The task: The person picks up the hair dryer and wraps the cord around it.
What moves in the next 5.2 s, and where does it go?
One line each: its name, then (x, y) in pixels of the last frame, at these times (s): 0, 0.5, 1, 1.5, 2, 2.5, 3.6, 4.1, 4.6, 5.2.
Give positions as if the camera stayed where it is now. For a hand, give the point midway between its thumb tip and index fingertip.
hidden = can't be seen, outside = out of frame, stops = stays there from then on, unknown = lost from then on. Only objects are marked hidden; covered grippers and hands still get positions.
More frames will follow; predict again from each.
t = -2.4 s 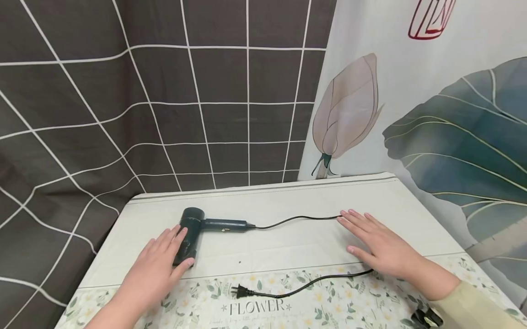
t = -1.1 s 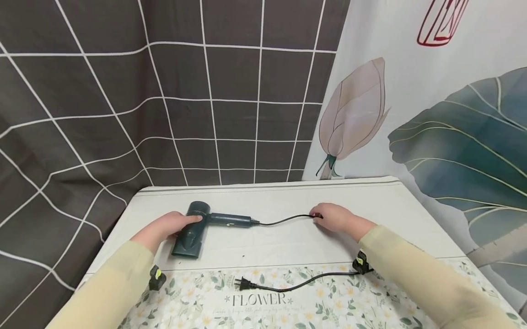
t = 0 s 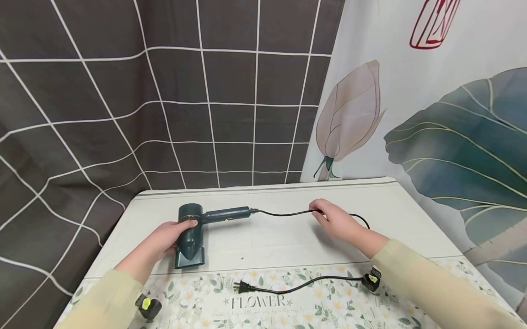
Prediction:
dark teal hair dryer with black cord: (195, 226) (202, 228) (214, 234) (226, 244) (229, 249) (227, 238) (223, 237) (225, 241) (227, 246) (227, 246)
left hand: (191, 226) (197, 226) (210, 230) (224, 236) (228, 240) (225, 231) (218, 229) (223, 232) stops
right hand: (315, 213) (308, 226) (290, 229) (283, 223) (280, 229) unknown

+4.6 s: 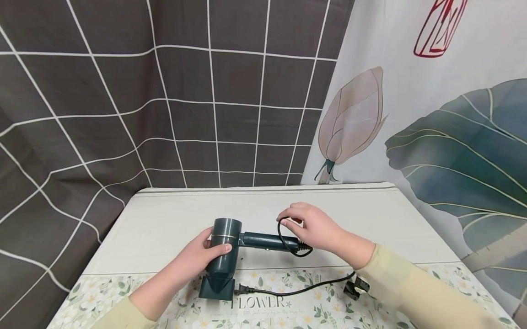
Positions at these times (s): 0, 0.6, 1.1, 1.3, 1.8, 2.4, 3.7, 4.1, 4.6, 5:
dark teal hair dryer with black cord: (229, 246) (230, 246) (231, 243) (231, 240) (229, 231) (221, 228) (227, 244) (230, 248) stops
left hand: (228, 236) (228, 234) (228, 233) (228, 231) (222, 224) (213, 221) (225, 234) (228, 238) stops
right hand: (283, 223) (282, 221) (279, 225) (280, 231) (279, 229) (285, 234) (289, 222) (290, 214) (287, 206) (287, 205)

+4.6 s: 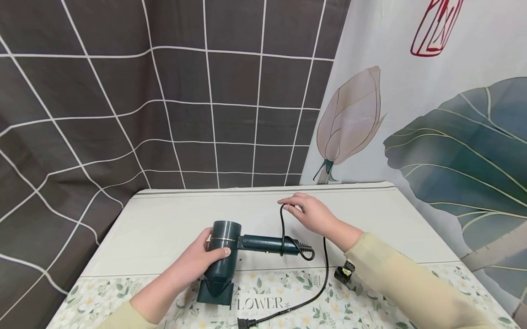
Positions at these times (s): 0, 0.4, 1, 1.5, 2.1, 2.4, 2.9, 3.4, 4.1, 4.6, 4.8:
dark teal hair dryer with black cord: (228, 249) (228, 249) (227, 243) (226, 232) (220, 222) (220, 223) (224, 228) (227, 236) stops
left hand: (227, 238) (226, 238) (225, 233) (220, 223) (215, 216) (213, 216) (219, 221) (223, 227) stops
right hand: (285, 207) (285, 205) (287, 194) (288, 212) (279, 229) (279, 235) (281, 228) (283, 220) (287, 212) stops

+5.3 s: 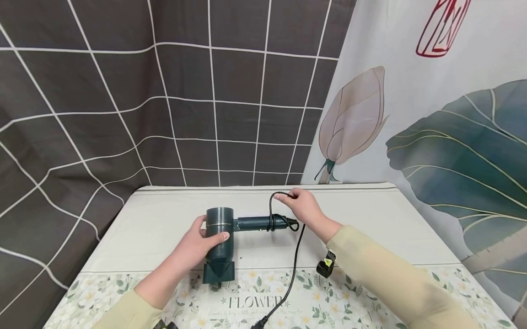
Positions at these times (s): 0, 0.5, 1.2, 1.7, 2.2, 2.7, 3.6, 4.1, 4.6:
dark teal hair dryer with black cord: (224, 233) (224, 233) (228, 234) (227, 226) (222, 221) (222, 224) (226, 237) (225, 240) (228, 242)
right hand: (287, 200) (283, 197) (273, 200) (278, 211) (271, 222) (271, 228) (273, 220) (276, 221) (277, 214)

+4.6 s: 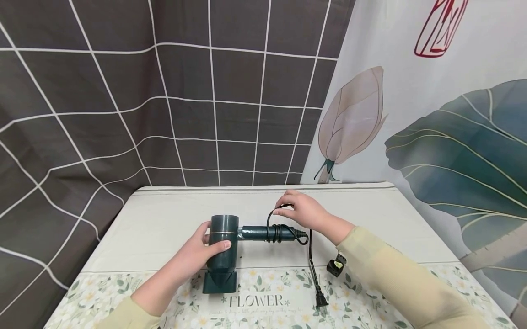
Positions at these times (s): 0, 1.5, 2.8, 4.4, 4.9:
dark teal hair dryer with black cord: (228, 241) (234, 234) (234, 236) (238, 251) (240, 249)
left hand: (226, 231) (228, 226) (229, 227) (236, 240) (239, 238)
right hand: (277, 214) (277, 235) (278, 238) (291, 209) (286, 211)

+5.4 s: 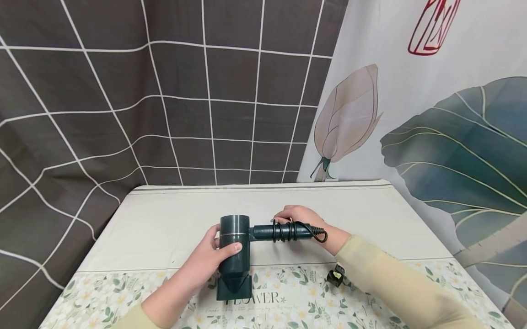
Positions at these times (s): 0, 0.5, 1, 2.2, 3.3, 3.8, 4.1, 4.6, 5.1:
dark teal hair dryer with black cord: (240, 243) (240, 239) (235, 235) (237, 245) (240, 250) (242, 245) (245, 241) (248, 234) (248, 228)
left hand: (236, 233) (234, 230) (230, 227) (234, 235) (238, 239) (240, 234) (242, 232) (244, 227) (243, 221)
right hand: (277, 224) (273, 244) (267, 252) (279, 233) (281, 222) (277, 228) (279, 233) (272, 232) (268, 234)

